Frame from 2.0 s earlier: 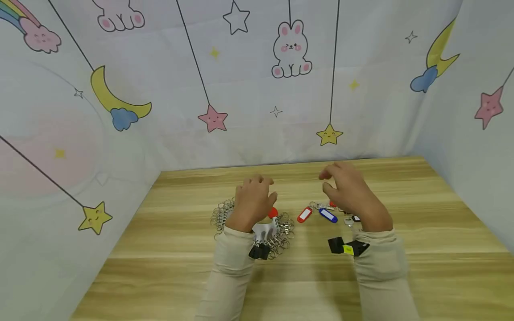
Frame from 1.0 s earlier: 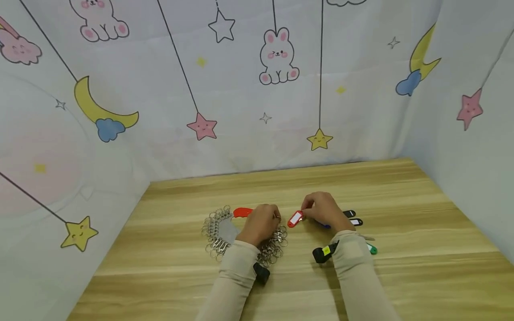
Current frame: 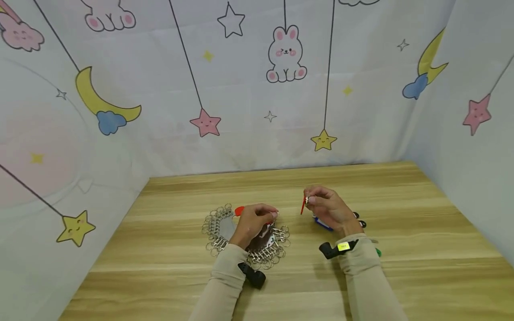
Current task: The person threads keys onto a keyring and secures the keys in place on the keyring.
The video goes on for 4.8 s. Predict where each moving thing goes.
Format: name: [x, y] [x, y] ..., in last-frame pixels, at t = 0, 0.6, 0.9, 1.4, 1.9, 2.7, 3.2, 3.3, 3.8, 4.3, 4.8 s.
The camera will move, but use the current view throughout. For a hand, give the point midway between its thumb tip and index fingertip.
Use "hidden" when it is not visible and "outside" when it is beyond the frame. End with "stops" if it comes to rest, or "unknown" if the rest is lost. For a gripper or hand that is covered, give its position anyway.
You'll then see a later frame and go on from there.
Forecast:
key with red tag and white label: [304, 204] [292, 219] [294, 221] [292, 222] [291, 223] [290, 223] [287, 222] [287, 222] [286, 222] [289, 222] [275, 214]
right hand: [304, 197] [284, 207] [284, 208] [282, 209] [281, 211] [279, 211] [278, 211] [278, 211] [277, 212] [276, 208] [272, 210]

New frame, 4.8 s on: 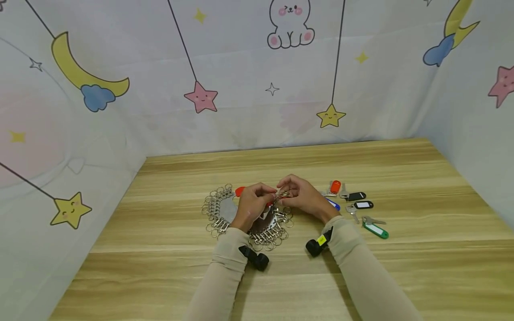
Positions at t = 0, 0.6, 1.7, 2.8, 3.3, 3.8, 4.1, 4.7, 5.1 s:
key with red tag and white label: [276, 198] [275, 201] [294, 201] stops

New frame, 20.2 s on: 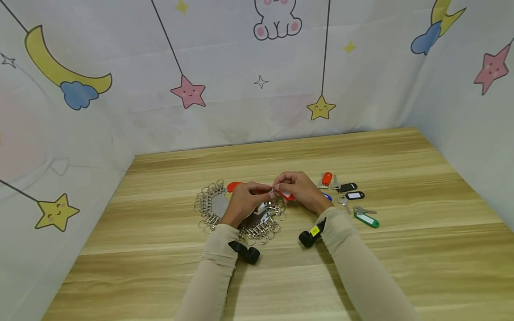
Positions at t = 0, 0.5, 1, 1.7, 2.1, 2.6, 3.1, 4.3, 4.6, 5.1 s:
key with blue tag: [327, 197] [327, 197] [327, 197] [327, 197] [327, 197] [327, 197] [327, 197] [327, 197] [325, 194] [314, 163]
left hand: [270, 192] [270, 192] [270, 192] [270, 192] [270, 192] [270, 192] [269, 193] [277, 205] [274, 200] [271, 195]
right hand: [269, 185] [269, 186] [269, 185] [269, 186] [270, 187] [271, 188] [269, 190] [321, 171] [311, 185] [313, 158]

